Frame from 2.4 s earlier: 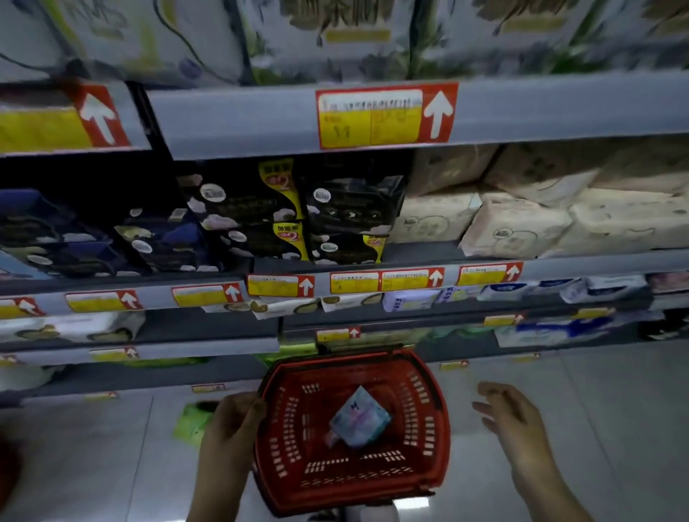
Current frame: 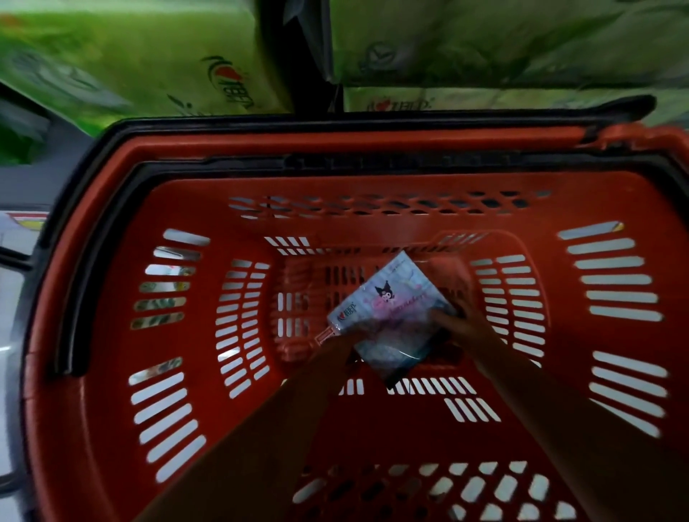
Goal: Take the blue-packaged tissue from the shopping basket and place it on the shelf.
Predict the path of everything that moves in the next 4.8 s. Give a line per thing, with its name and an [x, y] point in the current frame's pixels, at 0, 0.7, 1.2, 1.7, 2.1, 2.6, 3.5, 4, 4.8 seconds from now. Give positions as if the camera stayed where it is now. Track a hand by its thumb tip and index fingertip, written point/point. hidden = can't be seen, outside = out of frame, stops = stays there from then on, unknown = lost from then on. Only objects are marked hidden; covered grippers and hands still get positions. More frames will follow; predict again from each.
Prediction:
blue Sanrio tissue pack: [392, 315] [404, 320] [426, 352] hidden hidden hidden hidden hidden hidden
right hand: [427, 313]/[428, 289] [438, 341]/[451, 315] [486, 417]/[509, 371] unknown

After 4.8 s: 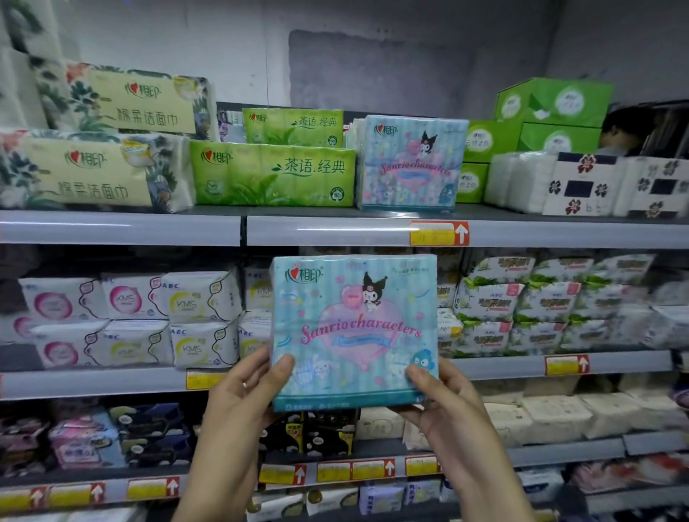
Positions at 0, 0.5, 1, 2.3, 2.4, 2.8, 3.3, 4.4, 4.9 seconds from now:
blue Sanrio tissue pack: [354, 332] [353, 335] [385, 330] [463, 283] [469, 278] [486, 269] [456, 249] [451, 190] [439, 144]
left hand: [297, 358]/[289, 338] [288, 366]/[291, 342] [319, 350]/[320, 325] [411, 306]/[399, 289] [431, 293]/[404, 284] [447, 288]/[424, 275] [424, 278]/[399, 267] [424, 224]/[398, 216] [407, 178]/[391, 171]
right hand: [412, 391]/[398, 355] [404, 389]/[399, 361] [433, 384]/[429, 361] [536, 324]/[496, 303] [531, 315]/[499, 298] [562, 306]/[511, 283] [534, 286]/[485, 265] [497, 224]/[474, 217] [477, 183]/[468, 175]

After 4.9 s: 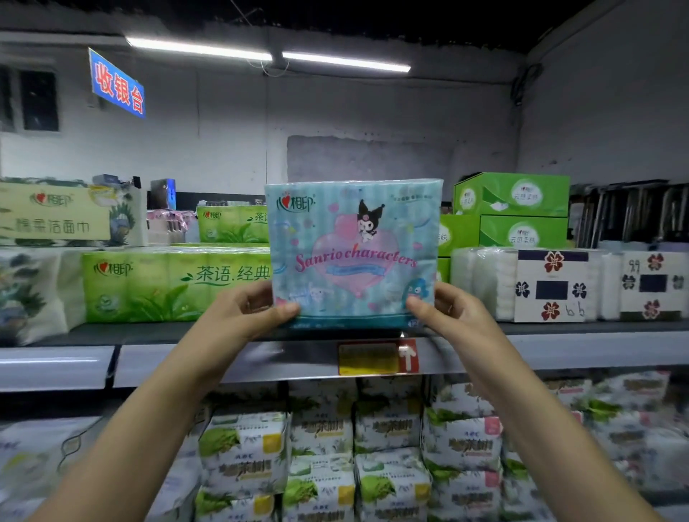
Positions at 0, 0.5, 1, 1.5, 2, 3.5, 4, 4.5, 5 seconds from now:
blue Sanrio tissue pack: [354, 255] [351, 254] [351, 261] [350, 266] [347, 270] [349, 276] [351, 274] stops
left hand: [298, 306]/[303, 286] [309, 301]/[306, 287] [306, 302]/[309, 294] [308, 304]/[306, 308] [309, 309]/[303, 315] [311, 318]/[302, 322] [311, 311]/[301, 317] [293, 284]/[272, 271] [249, 327]/[246, 319]
right hand: [407, 300]/[401, 287] [396, 285]/[389, 286] [389, 291]/[388, 297] [390, 294]/[401, 313] [384, 298]/[390, 304] [381, 314]/[398, 318] [384, 315]/[402, 305] [385, 297]/[411, 273] [428, 332]/[440, 312]

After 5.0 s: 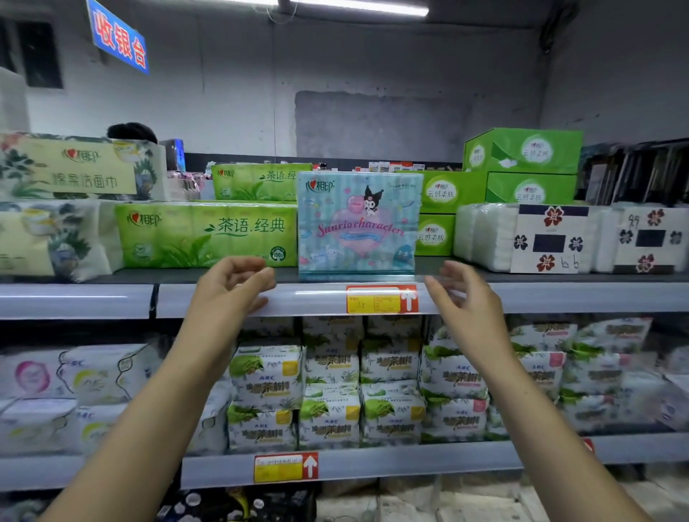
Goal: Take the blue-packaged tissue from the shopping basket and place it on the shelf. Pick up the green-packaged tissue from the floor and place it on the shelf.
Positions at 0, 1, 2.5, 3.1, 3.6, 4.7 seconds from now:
left hand: [269, 267]/[266, 261] [257, 320]/[267, 313] outside outside outside outside
right hand: [427, 276]/[439, 260] [422, 309]/[419, 299] [98, 412]/[113, 398] outside outside outside

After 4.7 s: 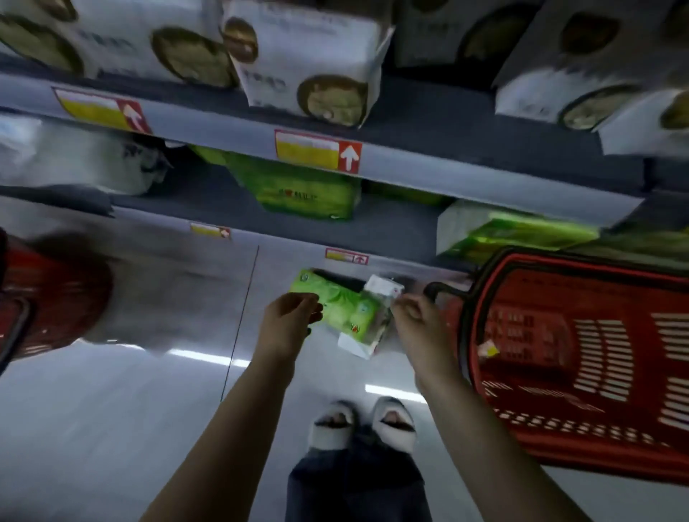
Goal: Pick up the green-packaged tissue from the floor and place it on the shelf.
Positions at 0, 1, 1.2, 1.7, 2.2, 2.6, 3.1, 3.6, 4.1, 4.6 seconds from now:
long green tissue pack: [336, 305] [333, 305] [331, 305] [322, 307] [386, 257] hidden hidden hidden hidden hidden
left hand: [311, 300]/[321, 300] [310, 325]/[310, 323] [305, 328]/[306, 324] [301, 331]/[275, 318] [269, 261]/[223, 234] unknown
right hand: [392, 307]/[387, 306] [352, 319]/[364, 326] [351, 318]/[360, 320] [358, 318]/[371, 318] [566, 304]/[579, 253] unknown

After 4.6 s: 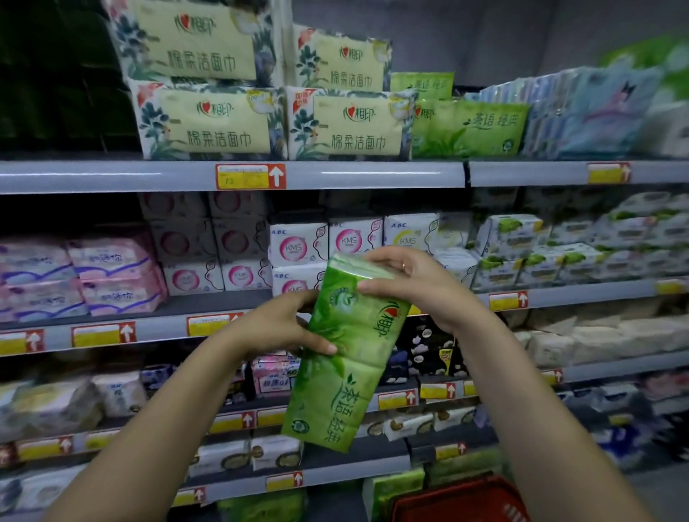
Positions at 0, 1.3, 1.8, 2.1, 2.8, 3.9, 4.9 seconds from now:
long green tissue pack: [347, 353] [488, 194] [552, 175] [537, 172] [507, 122] [477, 127] [471, 127]
left hand: [336, 350]/[341, 302] [508, 198]/[448, 194] [553, 190]/[479, 189] [514, 181]/[446, 184] [437, 134]/[435, 130] [426, 140]/[411, 137] [427, 143]/[412, 128]
right hand: [355, 281]/[356, 260] [587, 200]/[570, 204] [653, 173]/[625, 165] [642, 171]/[606, 160] [585, 109]/[578, 103] [536, 119]/[546, 92] [522, 132]/[532, 92]

